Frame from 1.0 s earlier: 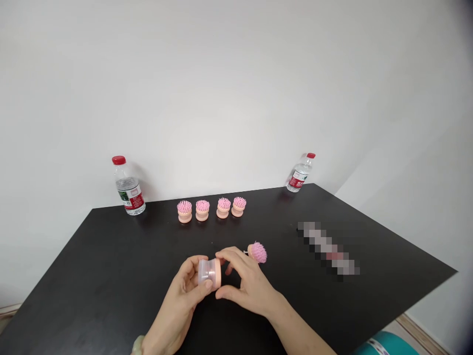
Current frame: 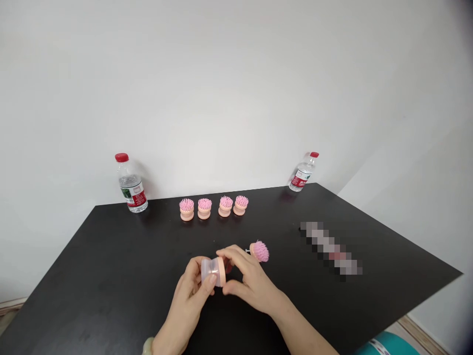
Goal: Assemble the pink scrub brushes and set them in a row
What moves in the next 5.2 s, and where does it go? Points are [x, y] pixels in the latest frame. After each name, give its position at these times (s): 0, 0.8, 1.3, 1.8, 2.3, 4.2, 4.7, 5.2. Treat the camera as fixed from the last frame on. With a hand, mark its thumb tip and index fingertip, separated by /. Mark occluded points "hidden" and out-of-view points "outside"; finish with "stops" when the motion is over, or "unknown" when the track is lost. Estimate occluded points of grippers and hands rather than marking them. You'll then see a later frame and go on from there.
clear plastic brush body: [211, 272] [208, 270] [211, 275] [224, 266] [240, 252] [232, 255] stops
peach brush base cap: [222, 271] [233, 264] [238, 258] [240, 257] [250, 256] stops
pink bristle brush head: [242, 201] [242, 201] [242, 201] [242, 201] [242, 201] [241, 199] [199, 260] [204, 280]
clear plastic brush body: [240, 208] [240, 208] [240, 208] [240, 208] [240, 208] [238, 206] [190, 272] [190, 286]
peach brush base cap: [239, 212] [239, 212] [239, 212] [239, 212] [239, 212] [237, 210] [182, 283] [179, 292]
left hand: [216, 269]/[216, 273] [212, 265]/[211, 271] [214, 279]/[213, 259] [216, 271]/[222, 255] [233, 260]/[237, 246] unknown
right hand: [214, 289]/[215, 256] [233, 280]/[227, 268] [242, 268]/[232, 256] [255, 266]/[247, 239] [263, 263]/[251, 240] [237, 199]/[240, 194] [190, 276]/[196, 254] [187, 302]/[196, 274]

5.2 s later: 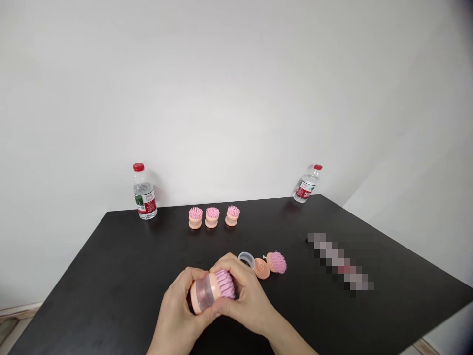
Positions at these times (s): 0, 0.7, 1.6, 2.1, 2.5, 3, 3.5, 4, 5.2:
pink bristle brush head: [223, 285] [220, 279] [217, 299] [220, 276] [212, 273] [201, 266] stops
clear plastic brush body: [205, 293] [206, 291] [203, 303] [185, 277] [187, 273] [194, 276] [205, 274] [200, 283] [198, 284]
peach brush base cap: [195, 298] [197, 298] [192, 304] [176, 293] [178, 281] [185, 280] [213, 285] stops
left hand: [222, 301]/[210, 286] [213, 294]/[207, 281] [222, 324]/[208, 305] [187, 272]/[195, 270] [199, 282]/[189, 261] [205, 287]/[194, 266] [201, 275]/[200, 251] [210, 282]/[200, 271] [207, 274]/[201, 275]
right hand: [206, 307]/[212, 281] [210, 310]/[210, 258] [208, 342]/[207, 298] [218, 294]/[214, 270] [209, 286]/[205, 267] [207, 295]/[202, 257] [201, 308]/[210, 268] [200, 308]/[204, 266] [198, 314]/[203, 267]

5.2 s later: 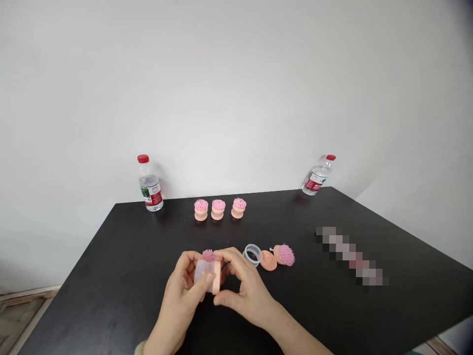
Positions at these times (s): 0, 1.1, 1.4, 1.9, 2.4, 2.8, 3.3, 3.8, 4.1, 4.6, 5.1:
pink bristle brush head: [208, 255] [208, 255] [208, 255] [208, 255] [203, 260] [206, 266] [208, 265] [211, 258] stops
clear plastic brush body: [205, 275] [185, 261] [172, 257] [171, 264] [178, 268] [181, 265] [183, 268] [175, 267] stops
peach brush base cap: [217, 277] [223, 265] [209, 281] [188, 276] [192, 265] [194, 260] stops
pink bristle brush head: [239, 204] [239, 204] [239, 204] [239, 204] [239, 204] [239, 204] [239, 204] [239, 204] [238, 203] [243, 203] [229, 261]
clear plastic brush body: [238, 211] [238, 211] [238, 211] [238, 211] [238, 211] [238, 211] [238, 211] [238, 211] [237, 210] [239, 210] [216, 275]
peach brush base cap: [237, 215] [237, 215] [237, 215] [237, 215] [237, 215] [237, 215] [237, 215] [237, 215] [236, 214] [237, 214] [208, 284]
left hand: [214, 265]/[207, 266] [190, 251]/[183, 248] [180, 257]/[174, 241] [163, 270]/[172, 251] [170, 278]/[180, 256] [172, 273]/[182, 254] [189, 268]/[187, 246] [215, 282]/[228, 280] [223, 289]/[235, 290] [220, 285]/[229, 275] [222, 284]/[213, 267]
right hand: [206, 304]/[210, 258] [220, 275]/[221, 256] [203, 295]/[209, 272] [187, 288]/[191, 280] [194, 281]/[189, 269] [206, 275]/[200, 262] [212, 268]/[205, 264] [243, 232]/[240, 221] [237, 206]/[240, 195] [237, 206]/[240, 199] [223, 273]/[223, 256]

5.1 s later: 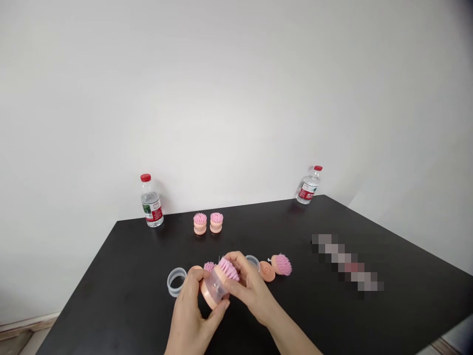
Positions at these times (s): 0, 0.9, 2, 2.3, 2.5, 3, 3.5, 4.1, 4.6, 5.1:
pink bristle brush head: [227, 271] [229, 285] [229, 285] [228, 294] [231, 293] [248, 247] [256, 229] [259, 231] stops
clear plastic brush body: [215, 286] [214, 300] [214, 300] [214, 306] [217, 316] [205, 306] [211, 304] [218, 297] [224, 291] [212, 292]
peach brush base cap: [208, 296] [205, 307] [205, 305] [204, 307] [203, 314] [200, 307] [207, 304] [206, 299] [213, 295] [224, 299]
left hand: [221, 296]/[213, 279] [229, 306]/[211, 286] [233, 303]/[214, 290] [233, 330]/[211, 301] [229, 349]/[213, 312] [212, 346]/[217, 299] [220, 334]/[218, 293] [232, 312]/[217, 282] [232, 312]/[219, 285] [217, 291]/[216, 275]
right hand: [221, 283]/[221, 267] [224, 314]/[222, 269] [218, 319]/[218, 275] [215, 334]/[218, 287] [223, 344]/[222, 290] [242, 257]/[242, 240] [252, 227]/[253, 224] [245, 247]/[243, 230] [219, 311]/[214, 278] [231, 333]/[226, 273]

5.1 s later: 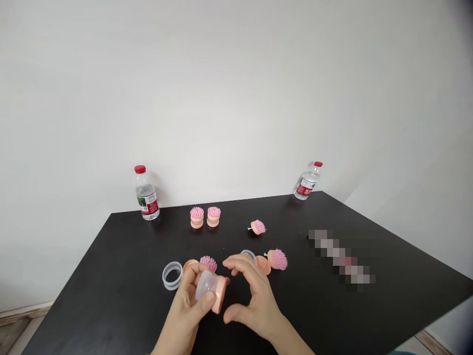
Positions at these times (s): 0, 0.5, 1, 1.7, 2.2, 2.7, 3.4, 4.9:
clear plastic brush body: [208, 287] [211, 291] [210, 287] [206, 288] [202, 293] [205, 285] [226, 250] [234, 229]
peach brush base cap: [220, 295] [224, 293] [221, 287] [219, 288] [242, 259] [242, 231] [246, 230] [246, 230]
left hand: [213, 288]/[212, 271] [217, 287]/[214, 275] [215, 282]/[213, 276] [214, 278]/[214, 278] [198, 266]/[206, 284] [208, 274]/[207, 270] [223, 256]/[229, 238] [237, 259]/[240, 243]
right hand: [227, 331]/[222, 268] [220, 319]/[218, 279] [221, 324]/[218, 269] [207, 321]/[211, 271] [238, 265]/[236, 242] [238, 232]/[238, 225] [259, 225]/[253, 214] [276, 231]/[271, 225]

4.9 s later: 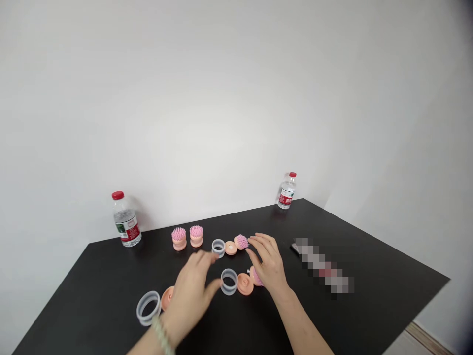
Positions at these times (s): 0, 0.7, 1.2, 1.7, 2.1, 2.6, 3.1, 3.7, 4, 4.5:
pink bristle brush head: [196, 232] [193, 234] [193, 246] [178, 300] [173, 307] [172, 308] [172, 315] [196, 275] [194, 243] [192, 239]
clear plastic brush body: [197, 240] [192, 242] [186, 258] [167, 317] [159, 319] [159, 323] [160, 327] [152, 330] [154, 326] [159, 309]
peach brush base cap: [197, 244] [193, 246] [182, 264] [157, 329] [148, 329] [148, 333] [148, 335] [139, 335] [139, 332] [146, 324]
right hand: [251, 247]/[245, 241] [188, 237]/[190, 229] [187, 252]/[189, 240] [164, 330]/[176, 301] [159, 349]/[170, 282] [162, 349]/[172, 282] outside/[166, 298] [188, 289]/[189, 265] [190, 245]/[192, 238] [187, 239]/[189, 231]

